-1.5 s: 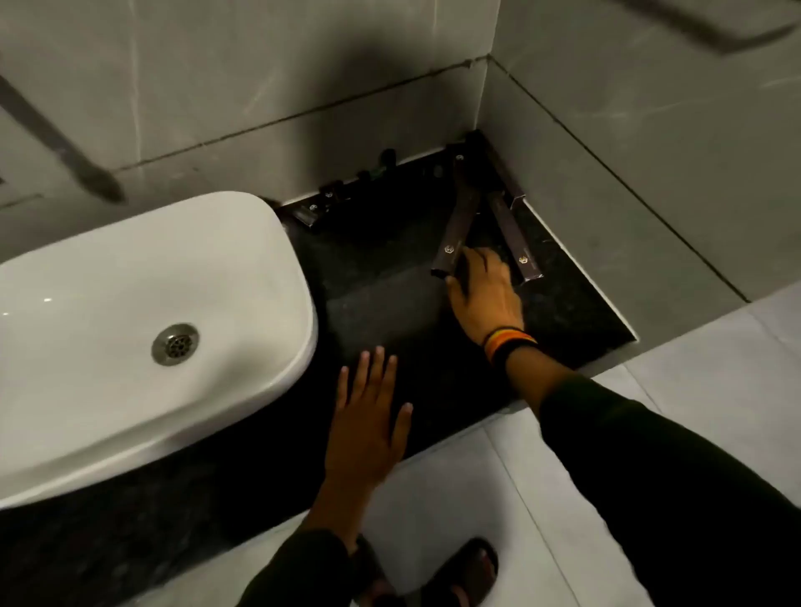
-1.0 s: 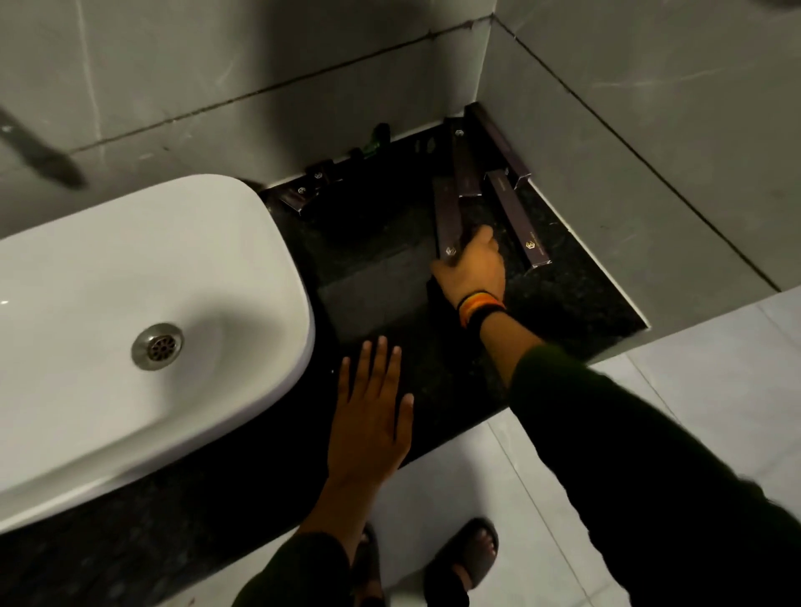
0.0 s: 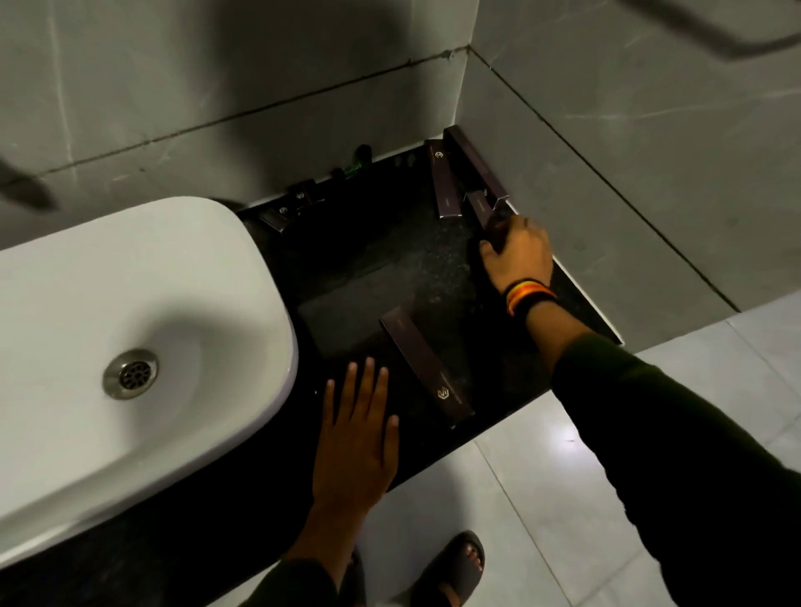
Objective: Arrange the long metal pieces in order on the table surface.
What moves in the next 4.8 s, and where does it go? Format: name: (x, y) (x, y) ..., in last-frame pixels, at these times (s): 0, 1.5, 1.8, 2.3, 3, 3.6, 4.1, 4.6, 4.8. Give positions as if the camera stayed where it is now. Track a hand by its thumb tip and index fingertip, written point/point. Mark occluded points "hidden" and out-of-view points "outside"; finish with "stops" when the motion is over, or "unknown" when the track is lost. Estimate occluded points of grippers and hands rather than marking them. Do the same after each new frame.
long brown box: (443, 178) (491, 352) (488, 312) (449, 336) (446, 343) (451, 348) stops
long brown box: (486, 215) (486, 215) (486, 215) (486, 215) (486, 215) (505, 233) (476, 323) (482, 330) (482, 330)
right hand: (483, 245)/(504, 231) (505, 332)/(475, 317) (519, 338)/(512, 300) (453, 360)/(475, 339) (452, 371)/(466, 348) (514, 275)/(529, 255) (493, 372)/(508, 346) (504, 249)/(516, 236) (483, 212)/(493, 182)

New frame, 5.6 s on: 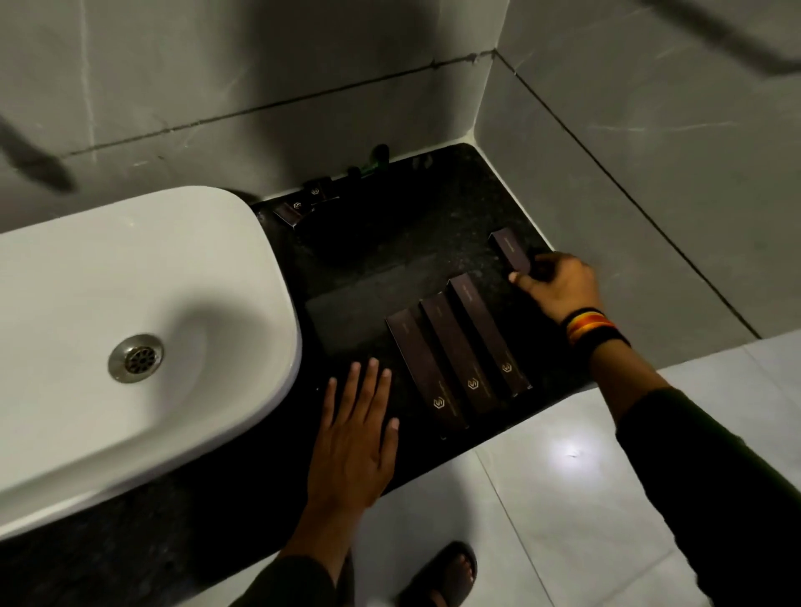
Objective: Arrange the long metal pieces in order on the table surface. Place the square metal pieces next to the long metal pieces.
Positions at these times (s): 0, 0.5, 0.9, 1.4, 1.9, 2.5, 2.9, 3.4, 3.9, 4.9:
long brown box: (522, 267) (516, 326) (537, 367) (530, 349) (514, 316) hidden hidden hidden (524, 334) (524, 334)
small square brown box: (292, 213) (292, 213) (292, 213) (292, 213) (292, 213) (292, 213) (313, 222) (340, 234) (381, 294) (383, 293)
small square brown box: (319, 192) (319, 192) (319, 192) (319, 192) (319, 192) (319, 192) (319, 192) (319, 192) (319, 192) (330, 207)
left hand: (389, 416)/(382, 372) (390, 415)/(381, 372) (390, 414)/(381, 371) (390, 415)/(381, 371) (389, 416)/(380, 373) (380, 401)/(372, 359) stops
right hand: (515, 276)/(532, 266) (505, 338)/(517, 322) (492, 291)/(468, 267) (502, 290)/(489, 262) (505, 325)/(517, 303) (336, 231)/(339, 214) (290, 228)/(292, 208) (333, 253)/(340, 217) (401, 302)/(373, 249) (334, 236)/(325, 200)

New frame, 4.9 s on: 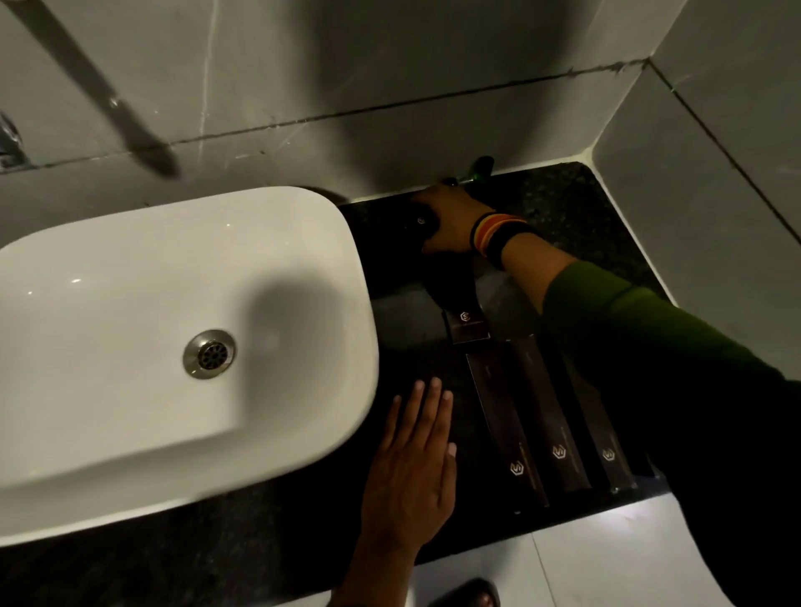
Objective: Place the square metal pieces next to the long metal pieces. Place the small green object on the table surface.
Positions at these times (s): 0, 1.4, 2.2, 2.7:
small square brown box: (422, 220) (508, 306) stops
small dark bottle: (449, 184) (456, 187) (553, 298) (544, 301)
right hand: (422, 252)/(416, 211) (469, 200)/(455, 180) (554, 313)/(556, 298) (542, 207)/(535, 185)

